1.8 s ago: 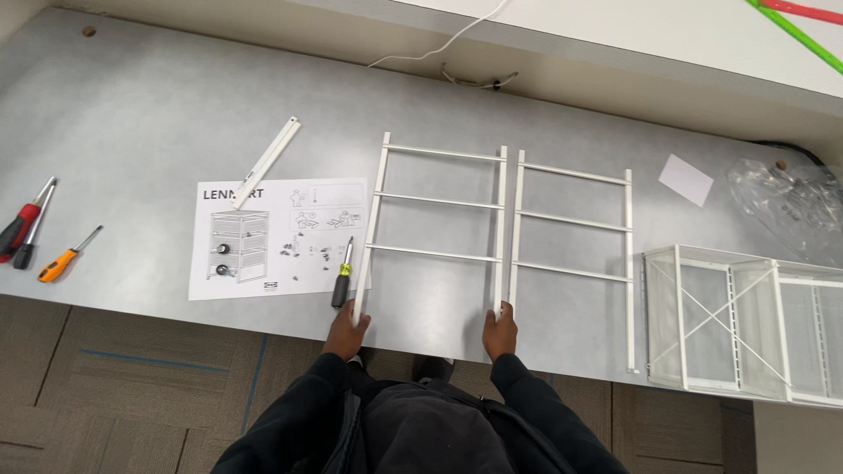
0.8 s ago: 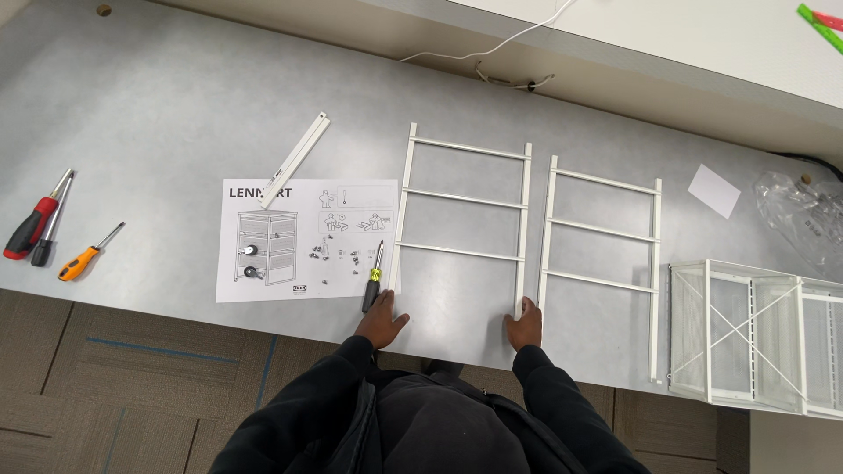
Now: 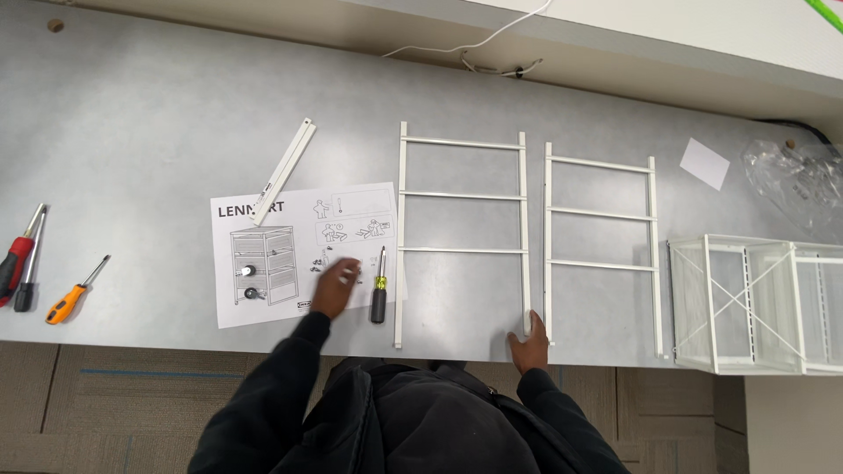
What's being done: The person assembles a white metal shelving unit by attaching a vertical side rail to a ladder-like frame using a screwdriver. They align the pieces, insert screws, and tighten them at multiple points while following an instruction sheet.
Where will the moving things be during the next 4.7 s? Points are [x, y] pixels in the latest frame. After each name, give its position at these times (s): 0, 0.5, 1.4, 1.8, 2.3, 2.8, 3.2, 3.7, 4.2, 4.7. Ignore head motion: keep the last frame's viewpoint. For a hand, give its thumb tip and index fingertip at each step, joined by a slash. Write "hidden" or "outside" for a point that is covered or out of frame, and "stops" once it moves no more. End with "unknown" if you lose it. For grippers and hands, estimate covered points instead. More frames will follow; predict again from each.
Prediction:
short white metal tube: [287, 175] [294, 169] [406, 221] [463, 313] [436, 337] [423, 344] [423, 349] [422, 345] [428, 370] [425, 373]
left hand: [358, 273]/[361, 261] [281, 223]/[269, 207] [376, 291]/[384, 279] [399, 339]/[409, 331] [381, 336]/[388, 327] [378, 334]/[386, 327] [388, 327]/[397, 317] [403, 334]/[411, 322] [421, 364]/[434, 345] [404, 375]/[427, 349]
right hand: [511, 334]/[531, 311] [513, 375]/[537, 355] [466, 328]/[469, 318] [439, 321]/[435, 313] [426, 334]/[427, 332] [404, 343]/[414, 352] [406, 343]/[415, 354] [411, 346]/[420, 350] [404, 349]/[409, 351] [407, 348]/[402, 338]

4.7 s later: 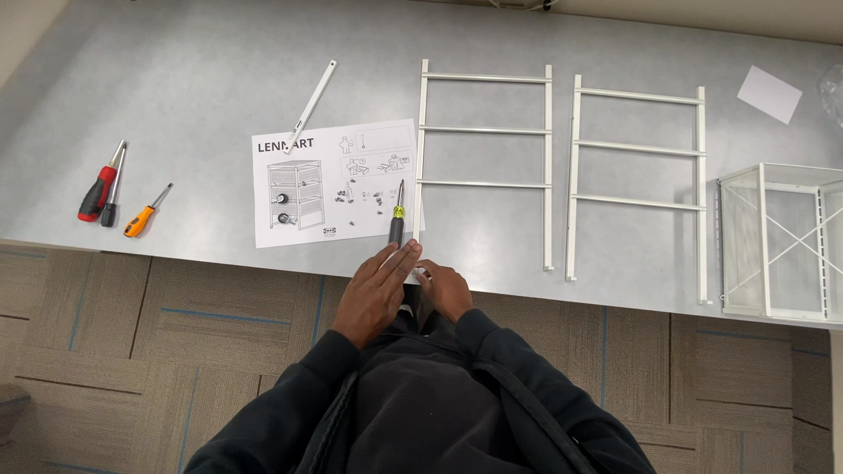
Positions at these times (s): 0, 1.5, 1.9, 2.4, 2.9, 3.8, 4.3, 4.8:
short white metal tube with label: [311, 107] [311, 107] [317, 108] [343, 131] [454, 150] [600, 289] [624, 297] [609, 286]
left hand: [402, 278]/[422, 251] [314, 179]/[313, 160] [313, 159]/[305, 144] [354, 170]/[354, 171] [410, 233]/[415, 223] [490, 266]/[505, 263] [495, 321]/[499, 313] [502, 328]/[504, 318]
right hand: [417, 274]/[415, 266] [416, 283]/[421, 271] [409, 322]/[429, 310] [417, 345]/[435, 334] [437, 270]/[450, 255] [600, 287]/[585, 282] [602, 284]/[591, 281] [587, 273]/[575, 278]

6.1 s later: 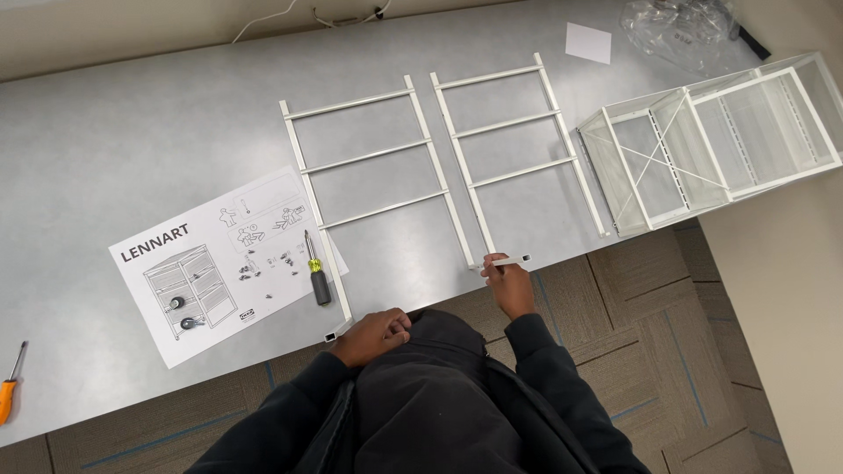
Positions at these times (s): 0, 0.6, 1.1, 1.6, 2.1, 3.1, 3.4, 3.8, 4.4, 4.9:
white ladder-like side frame: [515, 149] [515, 149] [516, 148] [550, 132] [594, 155] [675, 5] [524, 33] [388, 84] [373, 108] [377, 122]
left hand: [409, 336]/[408, 327] [423, 328]/[424, 322] [448, 346]/[445, 336] [475, 344]/[474, 333] [516, 326]/[516, 320] [515, 250]/[512, 233] [393, 267]/[411, 278] [328, 306]/[340, 321] [313, 307]/[333, 322] [317, 307]/[335, 321]
right hand: [487, 263]/[484, 265] [487, 263]/[491, 252] [484, 257]/[490, 252] [551, 219]/[541, 219] [697, 229]/[667, 218] outside [726, 261]/[686, 241] [532, 232]/[529, 235] [510, 229]/[509, 234] [510, 226]/[509, 231]

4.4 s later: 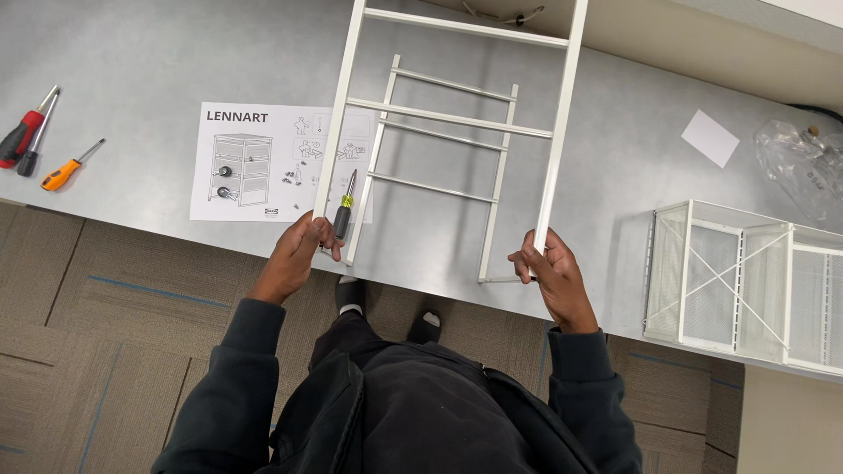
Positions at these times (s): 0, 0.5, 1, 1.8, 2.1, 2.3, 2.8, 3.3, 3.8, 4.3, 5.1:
white ladder-like side frame: [458, 72] [457, 90] [456, 99] [470, 100] [472, 101] [475, 101] [476, 103] [474, 105] [468, 107] [472, 107] [486, 110]
left hand: [317, 216]/[327, 241] [321, 222]/[330, 245] [327, 222]/[337, 246] [334, 216]/[341, 239] [337, 215]/[343, 238] [337, 215]/[344, 237] [337, 216]/[344, 240] [336, 218]/[342, 241] [336, 220]/[343, 241] [345, 219]/[353, 238] [354, 224]/[384, 244]
right hand: [526, 245]/[523, 251] [529, 245]/[526, 250] [528, 242]/[525, 249] [527, 249]/[526, 253] [529, 251]/[526, 252] [529, 253]/[526, 254] [528, 256]/[524, 259] [525, 260]/[523, 257] [526, 257]/[523, 253] [534, 252]/[526, 246] [562, 247]/[548, 241]

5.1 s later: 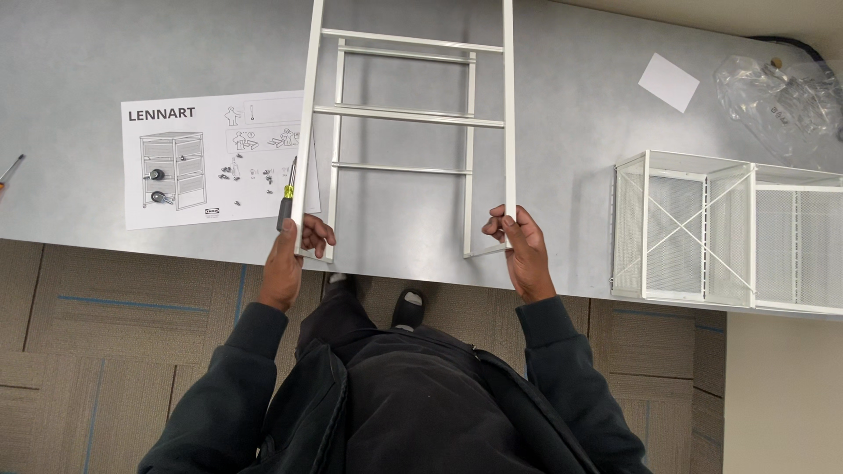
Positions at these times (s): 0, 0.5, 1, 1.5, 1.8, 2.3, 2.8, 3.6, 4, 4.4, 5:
black and yellow-green screwdriver: [288, 194] [288, 194] [288, 194] [298, 196] [304, 196] [240, 197] [308, 241] [327, 260] [353, 269] [424, 280] [532, 303]
small dark screw: hidden hidden hidden hidden hidden hidden [250, 178] [285, 186] [326, 200] [378, 218] [487, 256]
left hand: [281, 218]/[321, 234] [299, 230]/[328, 246] [294, 236]/[290, 236] [312, 219]/[295, 214] [311, 214]/[310, 215] [273, 252]/[286, 214] [280, 198]/[283, 194] [293, 211]/[288, 198] [316, 272]/[314, 274] [395, 301]/[399, 298] [483, 257]/[485, 255]
right hand: [508, 216]/[495, 211] [525, 216]/[505, 219] [522, 238]/[523, 227] [420, 297]/[445, 279] [406, 291]/[418, 272] [288, 264]/[307, 223] [339, 280]/[341, 260] [362, 292]/[364, 273] [388, 297]/[388, 279] [439, 306]/[443, 288] [526, 322]/[525, 307]

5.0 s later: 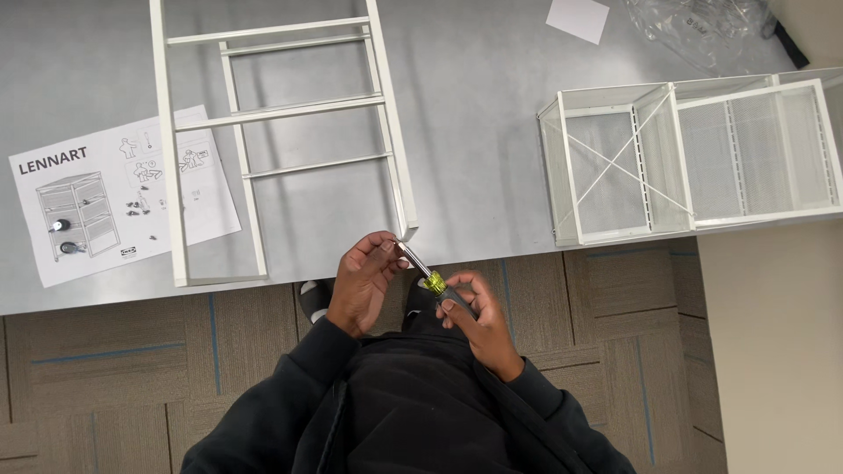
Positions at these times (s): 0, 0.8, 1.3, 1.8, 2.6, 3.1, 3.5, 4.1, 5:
black and yellow-green screwdriver: [436, 283] [464, 283] [452, 291] [446, 289] [435, 287] stops
small dark screw: [396, 242] [418, 244] [416, 248] [412, 238] [414, 237] [414, 227] stops
left hand: [391, 245]/[395, 241] [414, 239]/[417, 235] [411, 241]/[415, 236] [412, 238]/[422, 236] [414, 231]/[423, 232] [397, 216]/[403, 209] [412, 206]/[417, 193] [413, 207]/[418, 194] [405, 222]/[413, 215]
right hand: [448, 301]/[448, 285] [468, 297]/[472, 279] [465, 301]/[456, 289] [461, 297]/[450, 288] [440, 299]/[432, 291] [441, 297]/[427, 289] [432, 306]/[435, 290] [434, 297]/[416, 289] [433, 303]/[431, 287]

